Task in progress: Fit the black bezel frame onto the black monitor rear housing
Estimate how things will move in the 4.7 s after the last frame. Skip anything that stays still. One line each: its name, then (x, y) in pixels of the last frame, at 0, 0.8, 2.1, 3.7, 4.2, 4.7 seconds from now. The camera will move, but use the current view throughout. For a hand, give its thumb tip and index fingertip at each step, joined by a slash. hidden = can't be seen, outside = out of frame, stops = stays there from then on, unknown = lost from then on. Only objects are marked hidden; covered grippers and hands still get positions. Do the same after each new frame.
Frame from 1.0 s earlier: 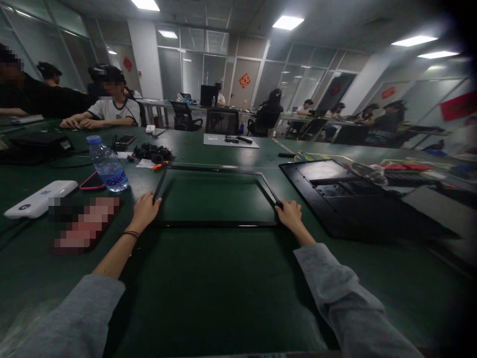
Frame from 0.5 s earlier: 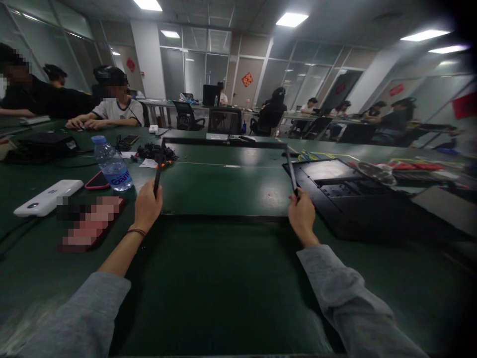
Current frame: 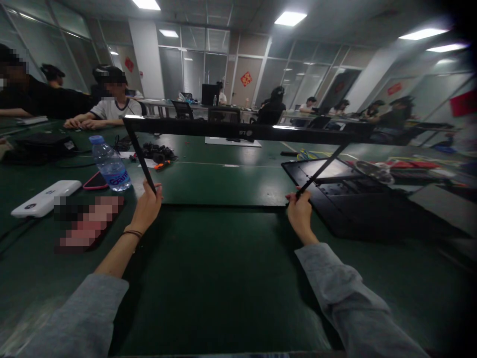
black monitor bezel frame: (234, 169) (219, 191) (232, 167) (229, 163) (229, 150) (234, 147)
black monitor rear housing: (352, 195) (352, 195) (352, 195) (355, 196) (337, 189) (247, 185)
left hand: (162, 188)/(155, 177) (162, 198)/(161, 195) (160, 188)/(148, 175) (185, 198)/(182, 196) (180, 193)/(178, 191) (180, 193)/(176, 190)
right hand: (291, 196)/(295, 189) (282, 203)/(281, 202) (289, 195)/(299, 186) (391, 218)/(438, 235) (349, 222)/(387, 226) (293, 200)/(296, 186)

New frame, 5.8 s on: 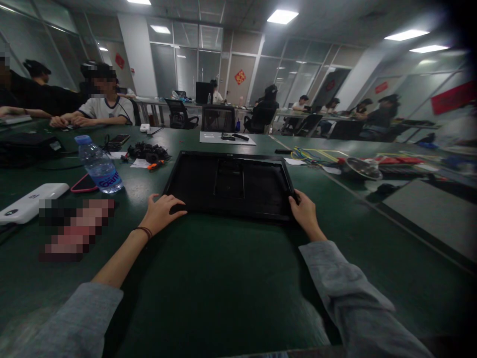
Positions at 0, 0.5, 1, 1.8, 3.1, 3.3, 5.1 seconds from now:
black monitor bezel frame: (231, 183) (215, 189) (216, 189) (215, 191) (213, 192) (215, 192) hidden
black monitor rear housing: (229, 185) (216, 190) (216, 190) (215, 192) (214, 193) (216, 193) hidden
left hand: (186, 210)/(184, 206) (170, 197)/(166, 199) (154, 198)/(152, 198) (150, 203)/(154, 197) (151, 193)/(145, 191) (163, 192)/(157, 179) (147, 192)/(142, 189)
right hand: (290, 197)/(291, 189) (278, 197)/(278, 188) (279, 198)/(279, 190) (277, 200)/(279, 192) (279, 197)/(280, 190) (276, 194)/(280, 181) unknown

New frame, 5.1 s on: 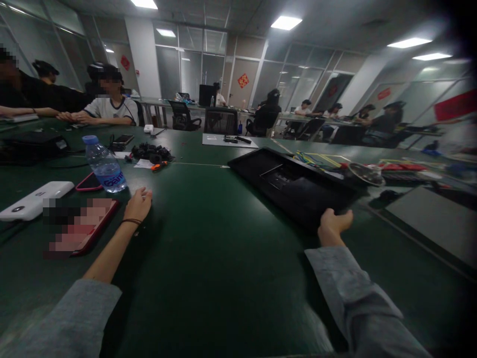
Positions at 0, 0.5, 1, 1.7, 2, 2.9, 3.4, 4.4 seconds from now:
black monitor bezel frame: hidden hidden (325, 162) (228, 176) (216, 191) (230, 171) (233, 169) (216, 193)
left hand: (150, 192)/(145, 189) (152, 192)/(147, 189) (151, 192)/(147, 188) (154, 185)/(148, 178) (157, 196)/(155, 193) (154, 187)/(144, 175) (159, 194)/(151, 181) (158, 201)/(156, 198)

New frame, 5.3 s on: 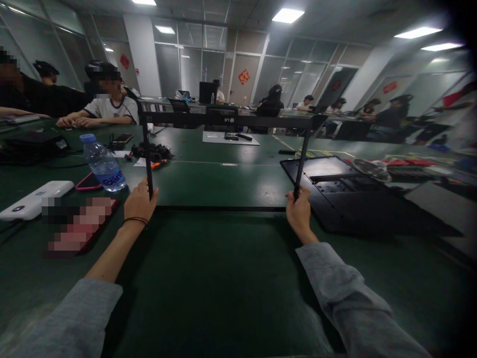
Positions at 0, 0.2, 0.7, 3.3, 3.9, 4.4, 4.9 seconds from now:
black monitor bezel frame: (226, 164) (221, 176) (219, 193) (237, 142) (234, 175) (226, 184) (224, 186)
black monitor rear housing: (350, 193) (350, 193) (350, 193) (257, 186) (224, 192) stops
left hand: (156, 189)/(150, 178) (157, 192)/(153, 183) (165, 199)/(161, 190) (175, 190)/(170, 189) (184, 201)/(178, 197) (182, 210)/(177, 205) (165, 196)/(159, 187)
right hand: (291, 194)/(296, 185) (289, 195)/(291, 188) (282, 202)/(282, 195) (297, 199)/(308, 184) (319, 184)/(303, 188) (287, 199)/(288, 195) (285, 200)/(287, 194)

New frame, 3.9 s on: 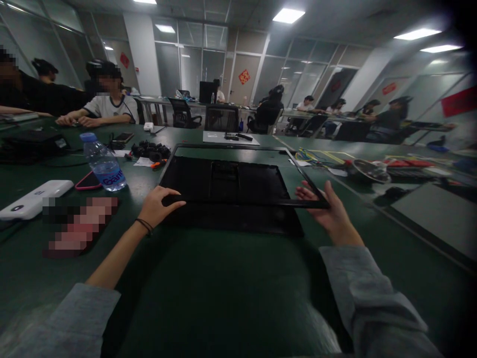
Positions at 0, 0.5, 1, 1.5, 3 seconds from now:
black monitor bezel frame: (235, 175) (227, 184) (225, 186) (225, 184) (223, 189)
left hand: (184, 201)/(178, 196) (182, 210)/(177, 205) (165, 195)/(159, 186) (160, 194)/(157, 188) (164, 202)/(157, 195)
right hand: (320, 184)/(304, 188) (288, 199)/(289, 195) (286, 200)/(288, 194) (292, 195)/(291, 188) (286, 200)/(286, 195)

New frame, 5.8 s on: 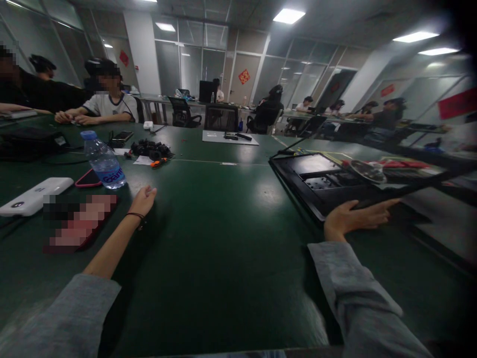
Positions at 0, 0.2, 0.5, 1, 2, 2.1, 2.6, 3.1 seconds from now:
black monitor bezel frame: hidden (326, 154) (261, 150) (225, 171) (225, 162) (229, 161) (230, 165) (217, 187)
left hand: (155, 189)/(151, 186) (156, 188)/(151, 184) (156, 183)/(147, 178) (156, 187)/(154, 178) (151, 182)/(147, 173) (151, 182)/(146, 173) (159, 189)/(151, 176) (159, 195)/(158, 188)

